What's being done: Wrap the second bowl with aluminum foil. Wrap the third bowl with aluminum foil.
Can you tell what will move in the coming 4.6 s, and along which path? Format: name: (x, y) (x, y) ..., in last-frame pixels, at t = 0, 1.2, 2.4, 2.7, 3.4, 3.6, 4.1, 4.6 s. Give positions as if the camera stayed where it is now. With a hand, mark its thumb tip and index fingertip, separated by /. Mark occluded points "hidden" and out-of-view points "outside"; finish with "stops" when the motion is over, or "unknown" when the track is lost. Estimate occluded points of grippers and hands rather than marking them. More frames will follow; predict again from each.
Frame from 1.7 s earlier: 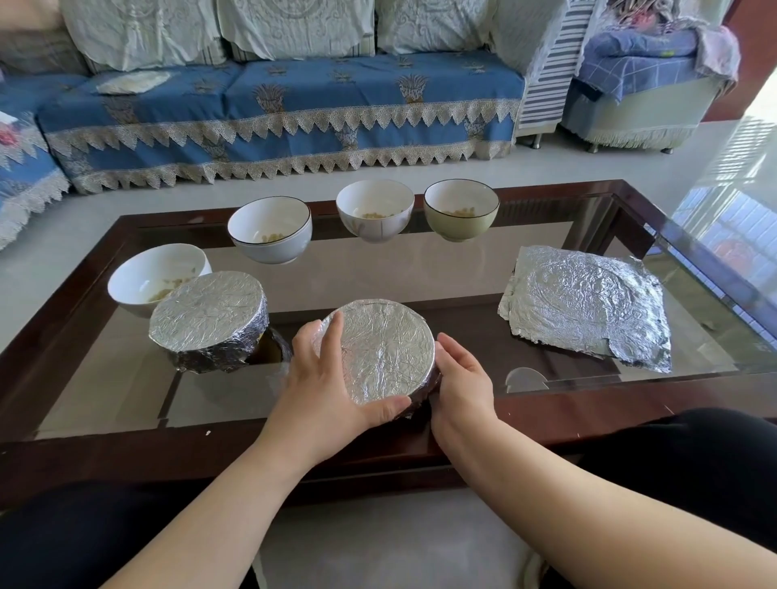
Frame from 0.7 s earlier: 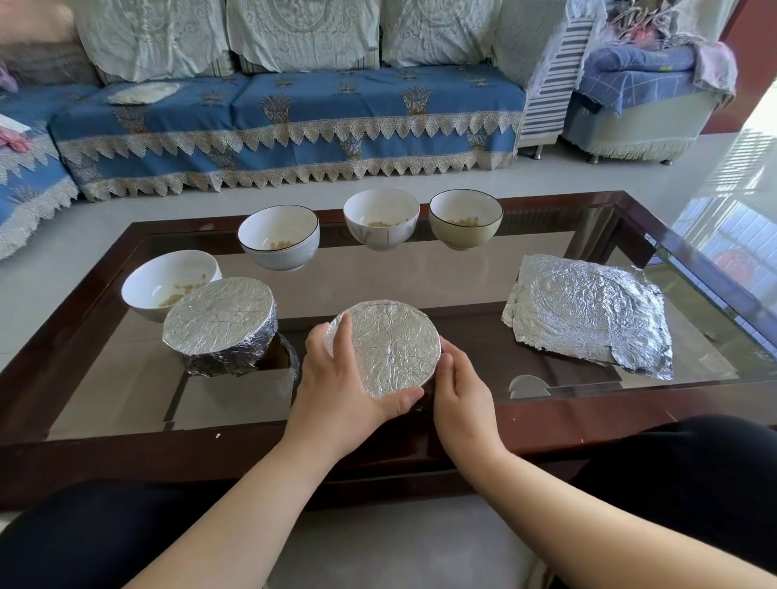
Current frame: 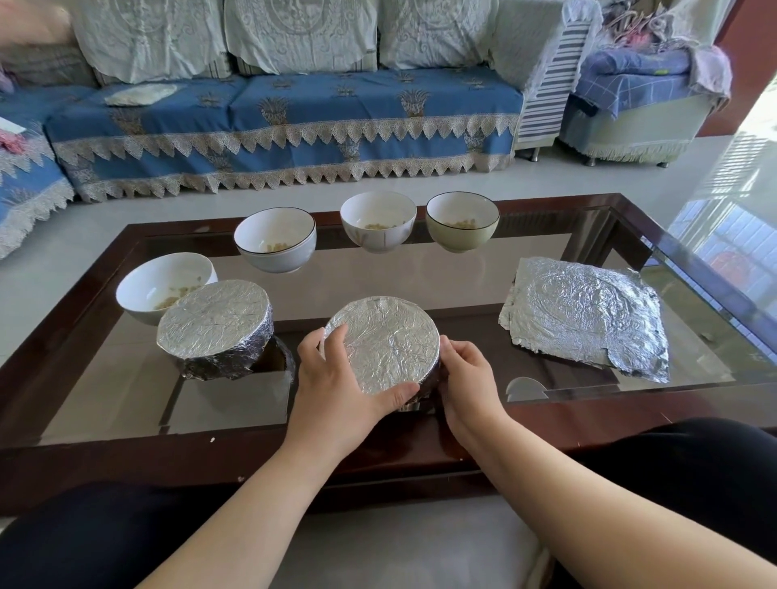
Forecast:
foil-covered bowl: (382, 350) (398, 352) (401, 349) (400, 349) (398, 352) (395, 353) (372, 342) (342, 325)
left hand: (413, 390)/(343, 320) (401, 372)/(342, 319) (430, 387)/(365, 308) (434, 383)/(362, 308) (347, 311)/(346, 326) (312, 319)/(320, 313) (125, 270)/(121, 266) (142, 299)/(141, 305)
right hand: (434, 337)/(433, 349) (448, 339)/(432, 319) (441, 354)/(449, 351) (463, 355)/(458, 343) (456, 352)/(443, 384) (455, 356)/(430, 376) (424, 350)/(409, 364) (391, 336)/(377, 350)

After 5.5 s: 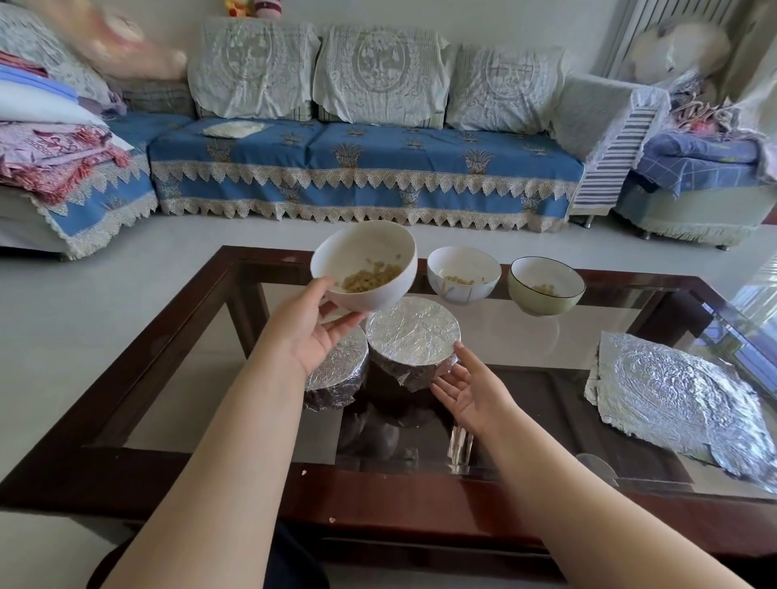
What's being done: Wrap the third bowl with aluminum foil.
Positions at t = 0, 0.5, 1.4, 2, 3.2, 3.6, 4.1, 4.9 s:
foil-covered bowl: (413, 339) (427, 337) (439, 332) stops
plain white bowl with food: (364, 266) (371, 280) (540, 428) (526, 425) hidden hidden hidden hidden
aluminum foil sheet: (682, 401) (682, 401) (682, 401) (683, 400) (535, 427) (531, 439) (530, 436) (532, 448)
left hand: (339, 283)/(340, 289) (352, 293)/(350, 300) (500, 417)/(511, 426) (492, 407)/(501, 418) (479, 391)/(460, 330) (525, 380)/(504, 343) (575, 447)/(549, 384) (598, 482)/(547, 390)
right hand: (450, 342)/(438, 357) (464, 337)/(462, 350) (591, 396)/(583, 384) (621, 418)/(614, 382) (516, 510)/(501, 430) (556, 419)/(563, 371) (577, 406)/(581, 423) (565, 417)/(583, 423)

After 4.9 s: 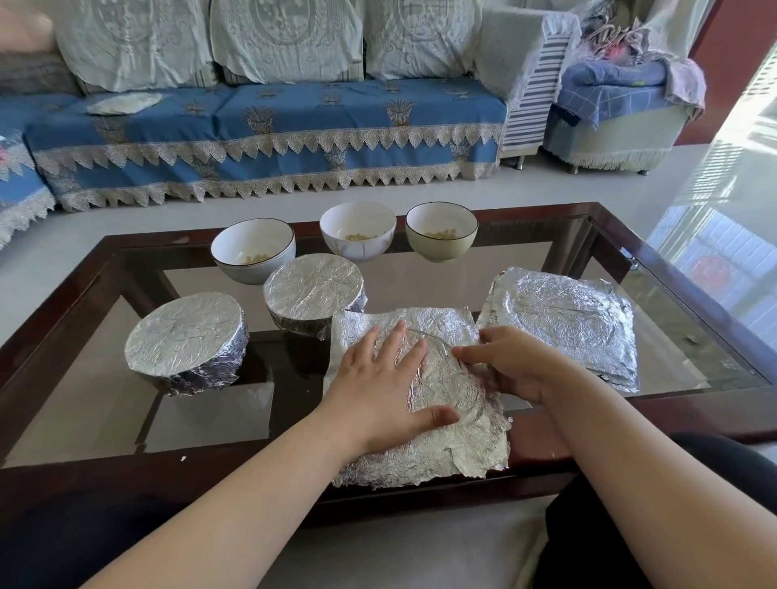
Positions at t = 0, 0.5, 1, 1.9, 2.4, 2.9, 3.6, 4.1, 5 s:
left hand: (454, 412)/(423, 333) (463, 421)/(426, 330) (460, 414)/(425, 323) (456, 419)/(417, 317) (457, 425)/(415, 328) (436, 437)/(407, 327) (433, 435)/(407, 334) (423, 442)/(406, 327) (412, 442)/(358, 322)
right hand: (445, 356)/(466, 358) (450, 349)/(474, 329) (414, 351)/(402, 327) (419, 347)/(416, 315) (410, 355)/(403, 320) (404, 357)/(403, 324) (421, 432)/(413, 333) (419, 448)/(425, 328) (408, 435)/(430, 329)

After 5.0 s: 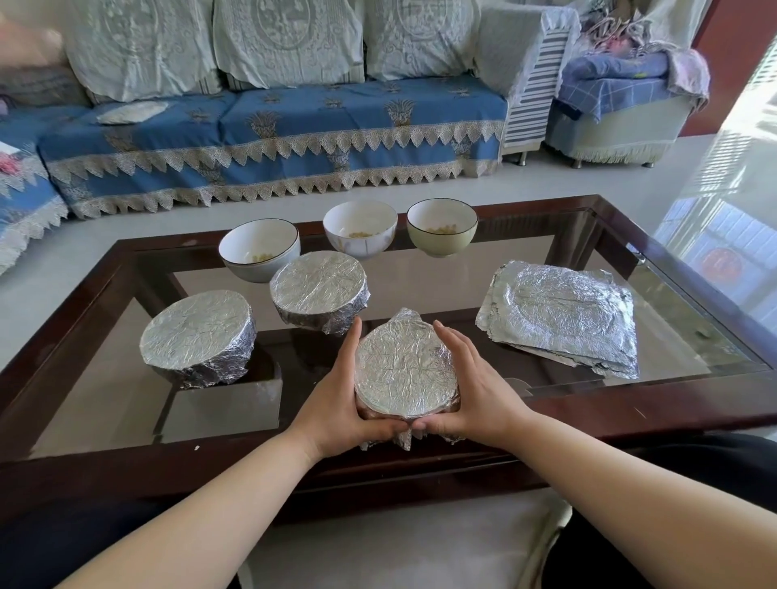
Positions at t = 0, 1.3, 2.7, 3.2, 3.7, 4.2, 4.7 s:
left hand: (414, 427)/(361, 314) (408, 341)/(414, 310) (437, 410)/(411, 325) (432, 403)/(404, 322) stops
right hand: (410, 420)/(431, 320) (407, 425)/(435, 319) (428, 331)/(425, 340) (428, 335)/(423, 341) (427, 337)/(420, 314) (421, 330)/(419, 338) (422, 323)/(428, 342)

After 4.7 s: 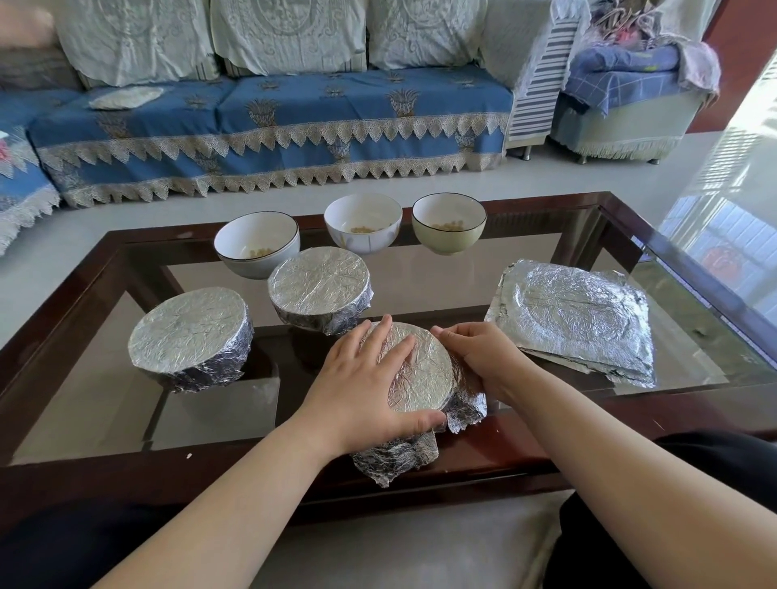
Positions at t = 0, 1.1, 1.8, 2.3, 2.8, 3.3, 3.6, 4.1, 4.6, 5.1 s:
left hand: (441, 416)/(415, 326) (442, 415)/(433, 339) (442, 412)/(434, 337) (443, 400)/(416, 328) (442, 399)/(414, 327) (427, 420)/(402, 335) (423, 419)/(401, 335) (422, 417)/(400, 336) stops
right hand: (429, 327)/(435, 347) (430, 332)/(424, 327) (433, 335)/(428, 349) (433, 336)/(424, 337) (432, 336)/(424, 336) (422, 333)/(416, 341) (438, 338)/(420, 341) (431, 340)/(434, 356) (429, 341)/(426, 348) (434, 331)/(438, 365)

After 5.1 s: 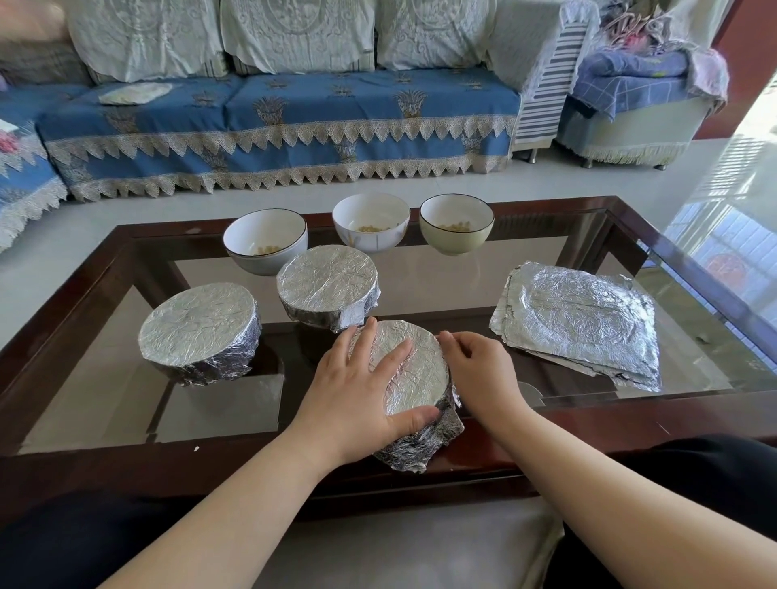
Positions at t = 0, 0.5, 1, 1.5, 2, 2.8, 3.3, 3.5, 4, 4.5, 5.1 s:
left hand: (432, 410)/(408, 333) (433, 410)/(408, 333) (432, 410)/(409, 332) (431, 413)/(411, 334) (432, 420)/(415, 338) (453, 395)/(406, 327) (432, 420)/(416, 328) (432, 421)/(415, 330) (429, 417)/(411, 329) stops
right hand: (442, 331)/(446, 365) (440, 337)/(429, 353) (437, 340)/(419, 352) (437, 346)/(413, 350) (436, 337)/(416, 352) (435, 331)/(426, 336) (430, 328)/(431, 343) (446, 329)/(425, 330) (440, 344)/(428, 344) (438, 344)/(437, 337) (446, 340)/(434, 336)

